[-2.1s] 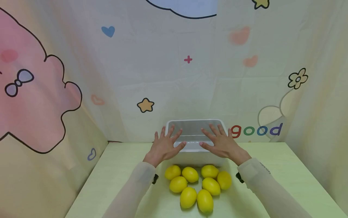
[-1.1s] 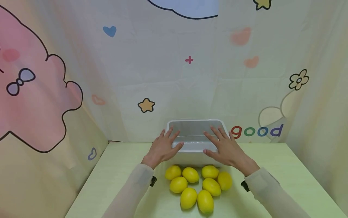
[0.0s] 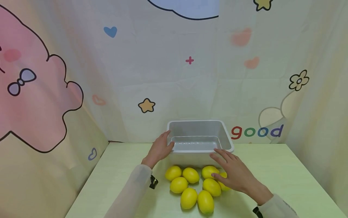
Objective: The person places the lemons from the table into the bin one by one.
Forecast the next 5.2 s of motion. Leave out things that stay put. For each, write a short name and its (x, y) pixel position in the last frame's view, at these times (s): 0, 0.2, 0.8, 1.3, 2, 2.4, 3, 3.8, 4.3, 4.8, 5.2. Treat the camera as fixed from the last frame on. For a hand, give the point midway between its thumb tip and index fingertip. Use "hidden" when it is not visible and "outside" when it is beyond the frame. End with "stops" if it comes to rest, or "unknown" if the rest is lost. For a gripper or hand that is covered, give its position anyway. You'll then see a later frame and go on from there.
yellow lemon: (225, 182) (225, 182) (225, 182) (225, 182) (225, 182) (226, 182) (226, 181) (220, 170) (217, 160) (215, 146) (211, 136)
right hand: (210, 161) (212, 164) (218, 172) (218, 178) (219, 180) (220, 180) (220, 179) (212, 168) (209, 158) (207, 145) (204, 136)

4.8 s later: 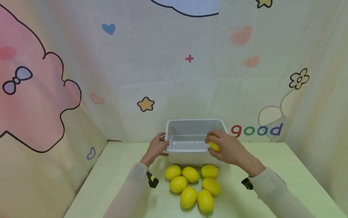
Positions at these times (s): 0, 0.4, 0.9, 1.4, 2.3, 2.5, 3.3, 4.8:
yellow lemon: (215, 145) (211, 135) (206, 128) (200, 127) (192, 124) (191, 123) (190, 123) (177, 145)
right hand: (207, 145) (204, 135) (199, 130) (195, 127) (188, 125) (187, 125) (187, 125) (192, 128)

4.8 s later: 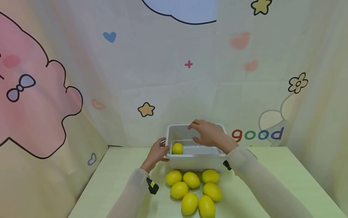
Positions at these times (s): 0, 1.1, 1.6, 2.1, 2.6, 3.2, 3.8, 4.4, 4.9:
yellow lemon: (213, 191) (213, 191) (213, 191) (213, 191) (213, 191) (213, 191) (214, 195) (215, 197) (217, 197)
right hand: (191, 133) (198, 154) (201, 166) (204, 175) (207, 186) (208, 191) (209, 194) stops

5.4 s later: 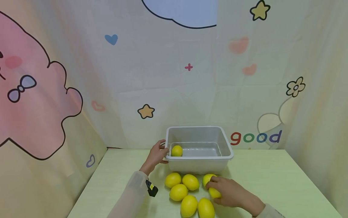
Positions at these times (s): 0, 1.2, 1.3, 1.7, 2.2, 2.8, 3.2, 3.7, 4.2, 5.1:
yellow lemon: (216, 192) (218, 169) (218, 167) (218, 157) (213, 143) (210, 135) (207, 130) (202, 127) (202, 128) (205, 130)
right hand: (209, 190) (211, 167) (211, 165) (210, 156) (206, 144) (203, 136) (201, 132) (197, 129) (199, 130) (203, 133)

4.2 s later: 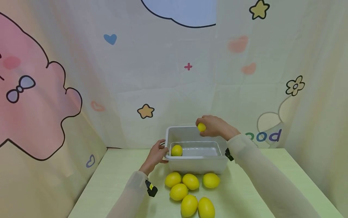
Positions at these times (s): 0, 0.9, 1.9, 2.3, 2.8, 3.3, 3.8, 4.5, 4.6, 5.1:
yellow lemon: (202, 127) (205, 129) (194, 155) stops
right hand: (199, 129) (203, 133) (207, 134) (207, 132) (207, 132) (207, 139) (208, 148) (208, 168) (208, 170) (205, 187)

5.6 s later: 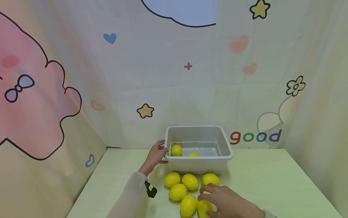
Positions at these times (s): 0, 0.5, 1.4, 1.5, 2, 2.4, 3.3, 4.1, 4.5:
yellow lemon: (206, 210) (206, 210) (207, 212) (206, 212) (207, 213) (209, 209) (215, 183) (216, 158) (215, 146)
right hand: (201, 202) (197, 209) (202, 213) (202, 212) (202, 211) (202, 208) (208, 180) (207, 157) (207, 146)

